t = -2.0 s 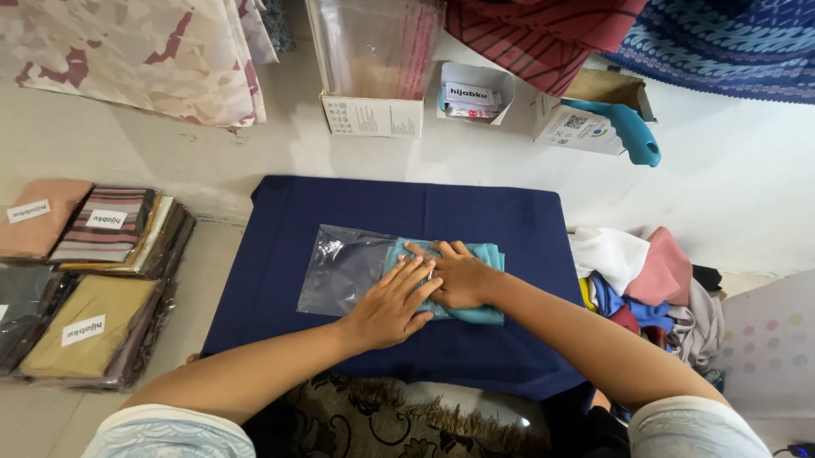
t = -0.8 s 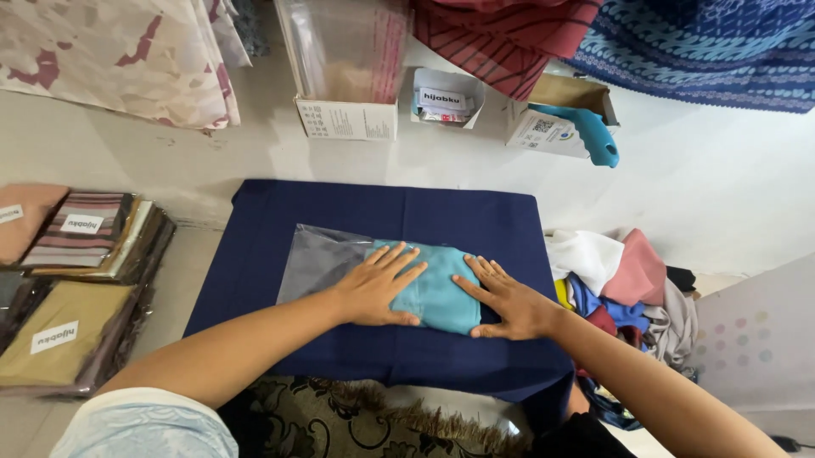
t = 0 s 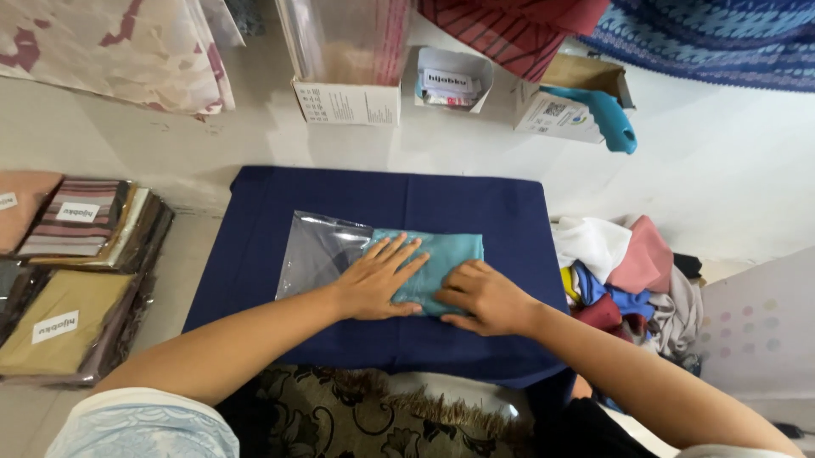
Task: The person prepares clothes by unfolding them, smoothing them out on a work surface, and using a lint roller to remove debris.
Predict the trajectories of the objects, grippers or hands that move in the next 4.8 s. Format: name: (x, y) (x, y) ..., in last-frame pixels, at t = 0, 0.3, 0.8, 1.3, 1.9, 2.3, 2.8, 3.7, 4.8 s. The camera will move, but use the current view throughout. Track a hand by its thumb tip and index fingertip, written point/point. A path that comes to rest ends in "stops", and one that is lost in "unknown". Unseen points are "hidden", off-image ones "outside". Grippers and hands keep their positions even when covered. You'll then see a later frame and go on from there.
folded teal cloth: (427, 272) (428, 271) (426, 273) (428, 275) (428, 270) (413, 269) (371, 266) (339, 261) (354, 263)
left hand: (417, 312)/(426, 255) (418, 315)/(427, 256) (419, 317)/(428, 255) (418, 314)/(425, 256) (418, 311)/(426, 256) (420, 311)/(427, 250) (423, 312)/(431, 245) (400, 269)/(411, 235) (356, 247)/(359, 222)
right hand: (439, 319)/(439, 299) (431, 312)/(429, 295) (432, 305)/(433, 302) (462, 316)/(468, 294) (458, 294)/(464, 283) (447, 288)/(447, 276) (411, 281)/(414, 275) (388, 278)/(388, 271) (392, 288)/(380, 260)

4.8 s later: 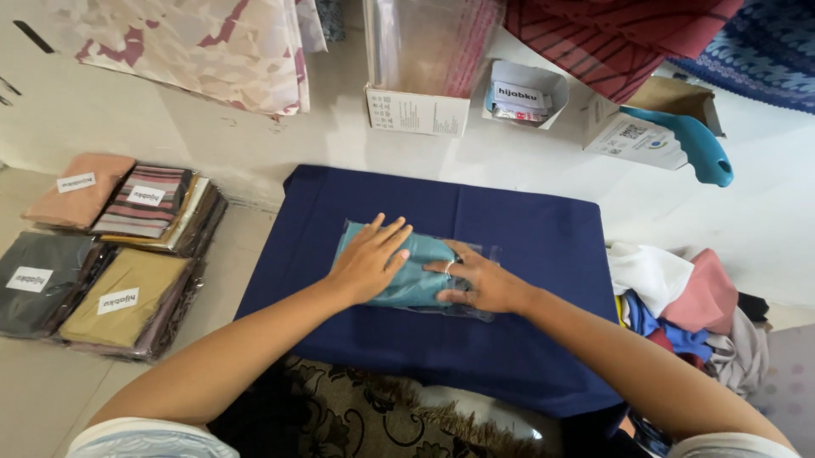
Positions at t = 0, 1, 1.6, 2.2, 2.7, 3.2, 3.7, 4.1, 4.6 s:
folded teal cloth: (401, 268) (398, 269) (400, 268) (397, 268) (397, 267) (399, 268) (398, 268) (394, 269) (435, 222)
clear plastic bag: (414, 271) (412, 270) (412, 269) (413, 271) (413, 268) (414, 269) (414, 269) (410, 271) (445, 219)
left hand: (405, 253)/(409, 227) (407, 265)/(404, 235) (408, 266)/(405, 234) (412, 271)/(405, 234) (415, 271)/(405, 231) (396, 264)/(388, 225) (395, 267)/(386, 230) (366, 232)/(368, 214) (379, 238)/(381, 218)
right hand: (438, 298)/(428, 268) (463, 294)/(440, 276) (443, 300)/(445, 252) (455, 291)/(452, 247) (469, 271)/(484, 249) (405, 302)/(422, 244) (410, 302)/(430, 244) (466, 243)/(461, 223) (523, 226)/(521, 225)

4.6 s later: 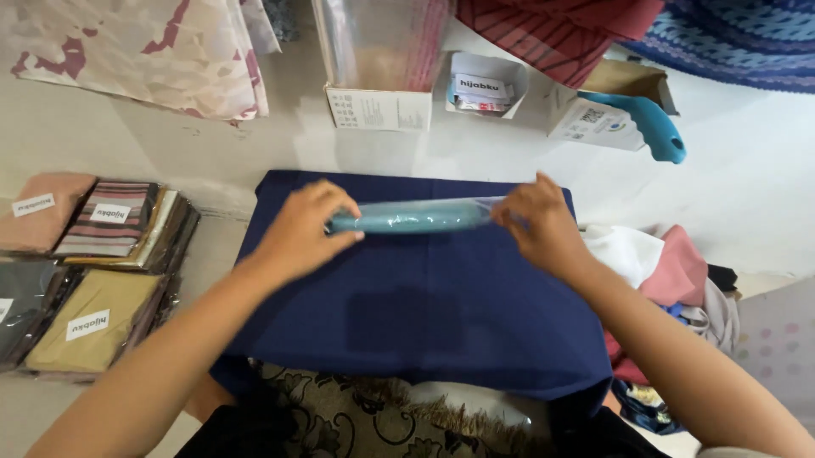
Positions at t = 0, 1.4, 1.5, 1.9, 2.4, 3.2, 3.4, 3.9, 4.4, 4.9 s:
folded teal cloth: (407, 220) (415, 273) stops
clear plastic bag: (418, 216) (429, 272) stops
white hijabku label card: (480, 87) (480, 87) (480, 87) (480, 87) (480, 87) hidden hidden hidden hidden (478, 255)
left hand: (354, 239)/(354, 219) (389, 262)/(372, 217) (333, 251)/(323, 215) (158, 366)/(175, 374) (193, 367)/(186, 370) (193, 363)/(196, 368) (97, 396)/(69, 400) outside (146, 354)/(82, 318) (366, 248)/(373, 220)
right hand: (498, 218)/(495, 217) (445, 275)/(457, 228) (473, 280)/(477, 232) (540, 294)/(545, 255) (536, 197)/(532, 179) (489, 106)/(488, 102) (492, 96)/(488, 92) (501, 80)/(493, 69) unknown

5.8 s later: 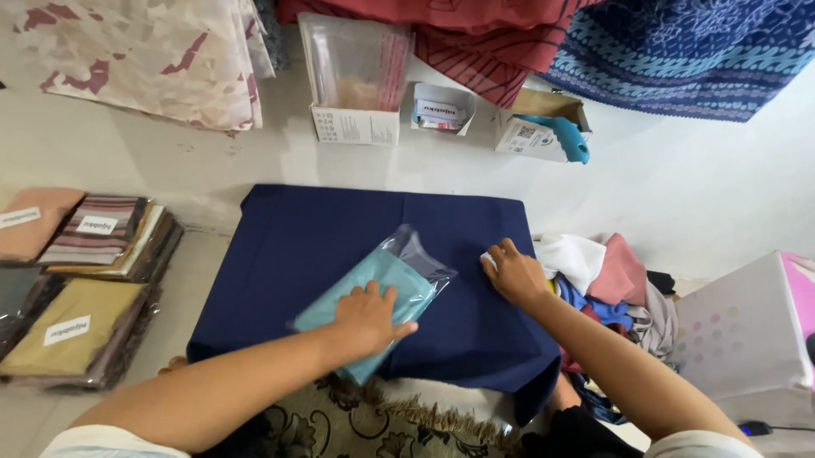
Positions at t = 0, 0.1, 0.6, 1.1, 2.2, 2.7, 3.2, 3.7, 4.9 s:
folded teal cloth: (365, 312) (374, 322) (363, 328) (409, 275) (369, 305) (375, 303) stops
clear plastic bag: (377, 302) (383, 311) (372, 315) (411, 258) (383, 299) (395, 300) (400, 301) (394, 299) (394, 297)
white hijabku label card: (488, 260) (496, 253) (506, 271) (506, 271) (506, 271) (505, 266) (477, 269) (447, 276) (447, 268)
left hand: (410, 321)/(388, 290) (402, 298)/(380, 278) (378, 247)/(374, 253) (363, 210)/(364, 214) (408, 229)/(407, 226) (418, 274)/(417, 252) (402, 301)/(404, 277) (400, 320)/(407, 300) (415, 322)/(422, 297)
right hand: (483, 262)/(494, 260) (474, 263)/(484, 270) (441, 286)/(442, 286) (479, 234)/(491, 195) (448, 308)/(447, 290) (507, 264)/(515, 250) (480, 268)/(481, 261) (453, 270)/(458, 266) (460, 264)/(463, 259)

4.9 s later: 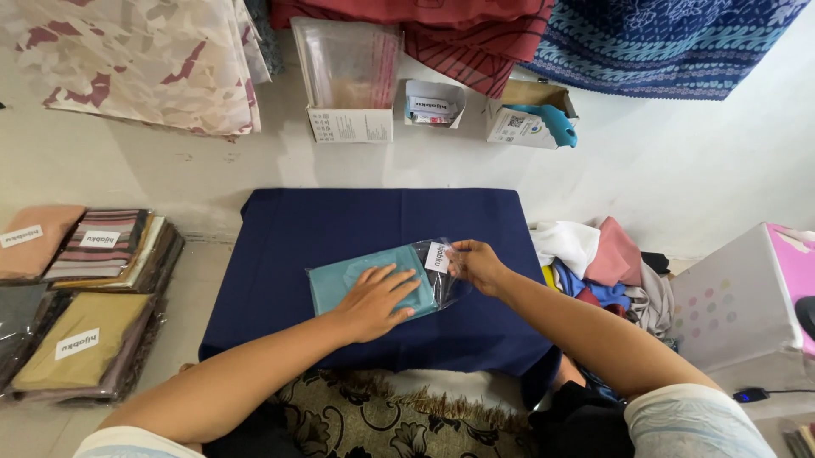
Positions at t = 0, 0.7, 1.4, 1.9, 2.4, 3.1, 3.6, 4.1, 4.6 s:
white hijabku label card: (438, 257) (422, 275) (410, 282) (407, 281) (405, 281) (397, 283) (396, 279) (392, 279) (385, 284)
left hand: (410, 309)/(415, 285) (412, 307)/(415, 284) (402, 302)/(400, 267) (400, 314)/(385, 267) (402, 312)/(386, 270) (400, 311)/(385, 269) (399, 309)/(385, 267) (399, 305)/(383, 263) (389, 308)/(365, 263)
right hand: (450, 253)/(453, 248) (429, 266)/(431, 256) (427, 275)/(420, 272) (423, 273)/(425, 276) (428, 271)/(421, 267) (411, 284)/(409, 274) (401, 284)/(405, 268) stops

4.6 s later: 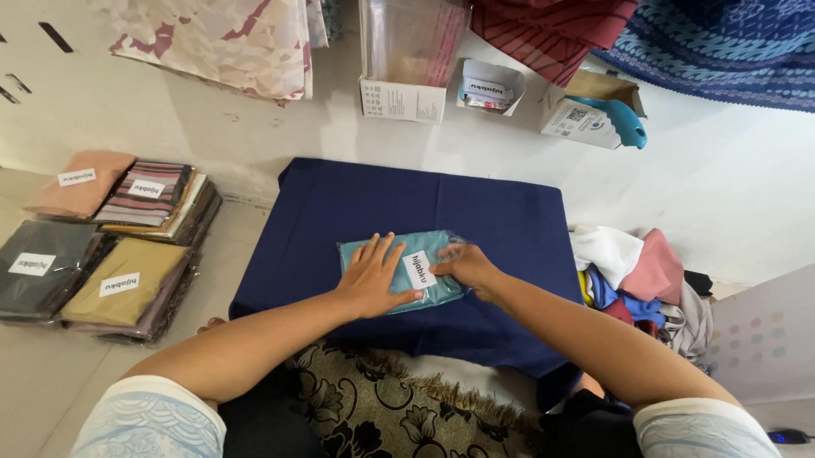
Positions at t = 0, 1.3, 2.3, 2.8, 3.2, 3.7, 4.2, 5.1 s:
right hand: (430, 271)/(439, 258) (423, 272)/(434, 255) (421, 272)/(433, 257) (423, 271)/(435, 257) (423, 274)/(433, 259) (423, 273)/(433, 259) (427, 272)/(431, 258) (490, 269)/(497, 256)

